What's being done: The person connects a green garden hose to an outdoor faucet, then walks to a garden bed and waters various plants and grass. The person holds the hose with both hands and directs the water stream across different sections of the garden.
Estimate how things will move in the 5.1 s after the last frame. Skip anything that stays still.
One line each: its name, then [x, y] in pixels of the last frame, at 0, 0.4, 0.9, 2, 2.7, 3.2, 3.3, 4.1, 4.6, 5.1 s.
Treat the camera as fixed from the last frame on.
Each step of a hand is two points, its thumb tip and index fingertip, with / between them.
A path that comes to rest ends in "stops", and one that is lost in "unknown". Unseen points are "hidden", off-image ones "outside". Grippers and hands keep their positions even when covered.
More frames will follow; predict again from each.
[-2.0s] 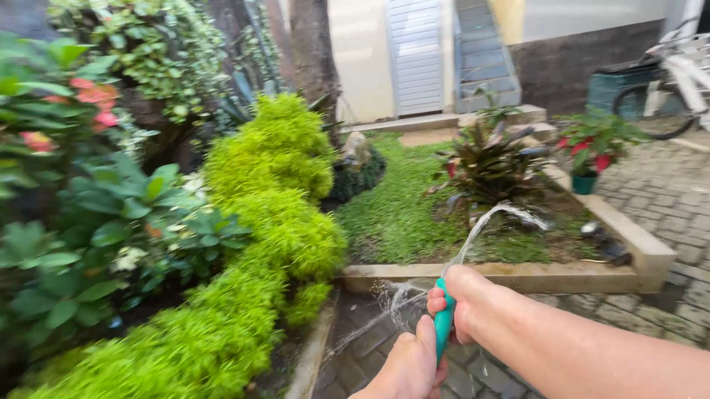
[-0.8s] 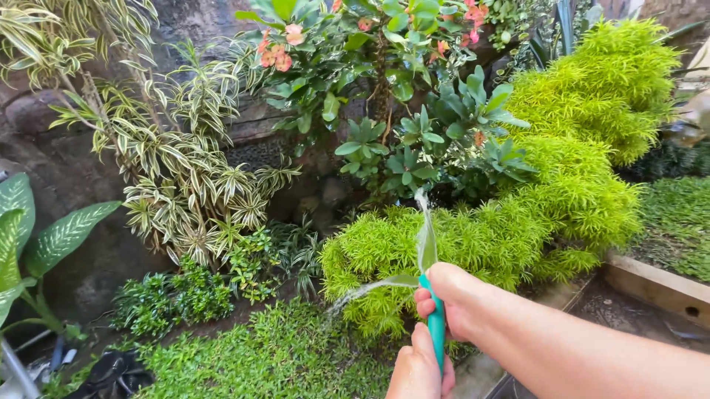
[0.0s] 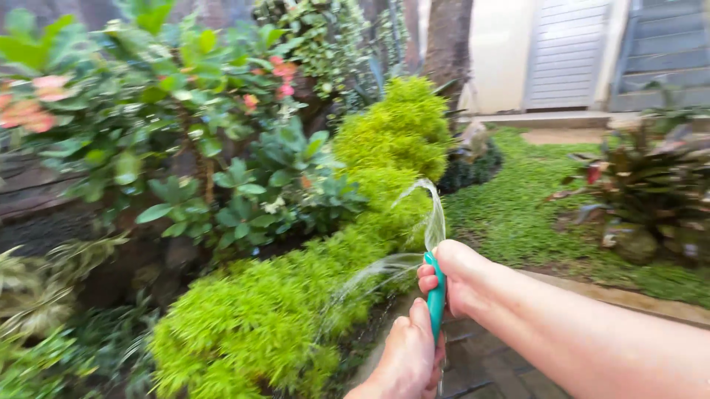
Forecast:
green garden hose: [436, 299] [569, 275] [482, 254] [414, 255] [316, 276] [476, 247] [528, 249] [645, 212] [560, 206] [480, 213]
left hand: [416, 299]/[437, 342] [548, 272]/[568, 316] [464, 250]/[481, 292] [405, 274]/[418, 304] [300, 302]/[321, 335] [460, 263]/[466, 304] [510, 268]/[516, 307] [617, 217]/[646, 257] [539, 209]/[567, 251] [464, 219]/[483, 261]
right hand: [436, 270]/[431, 262] [572, 247]/[567, 240] [482, 223]/[475, 219] [412, 216]/[404, 214] [313, 219]/[305, 226] [479, 204]/[473, 197] [533, 202]/[527, 199] [650, 161]/[645, 162] [561, 156]/[545, 164] [475, 178]/[471, 182]

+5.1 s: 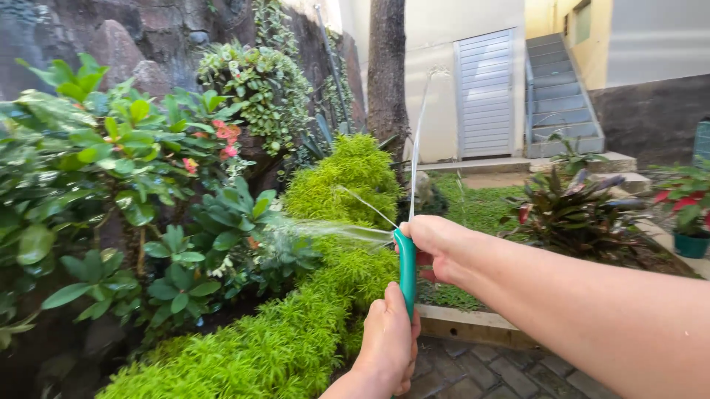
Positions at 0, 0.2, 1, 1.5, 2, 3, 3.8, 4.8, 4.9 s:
green garden hose: [407, 277] [371, 284] [280, 297] [292, 270] [294, 275] outside outside hidden hidden
left hand: [392, 285]/[412, 329] [354, 292]/[371, 338] [260, 307]/[277, 349] [273, 285]/[283, 322] [274, 290]/[282, 333] outside outside unknown
right hand: [402, 241]/[398, 245] [366, 240]/[360, 245] [281, 244]/[271, 251] [299, 226]/[288, 225] [299, 229]/[289, 230] [147, 352]/[131, 362] outside unknown

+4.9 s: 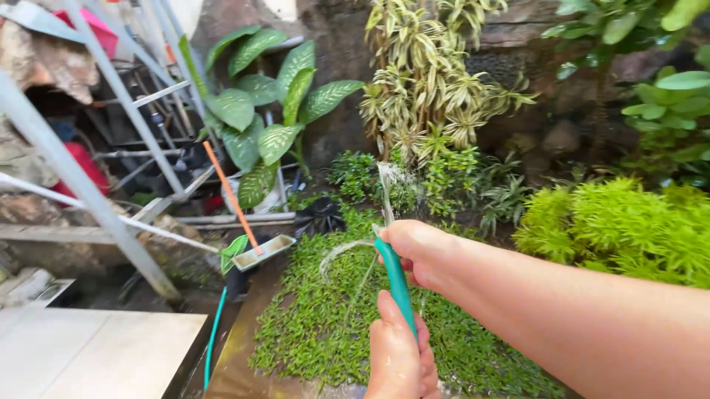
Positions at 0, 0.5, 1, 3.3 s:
green garden hose: [398, 288] [450, 265] [517, 269] [530, 248]
left hand: [379, 295]/[423, 337] [427, 271]/[466, 320] [491, 271]/[533, 326] [503, 223]/[536, 264]
right hand: [386, 235]/[383, 246] [446, 205]/[434, 222] [528, 210]/[525, 202] [535, 375]/[519, 339]

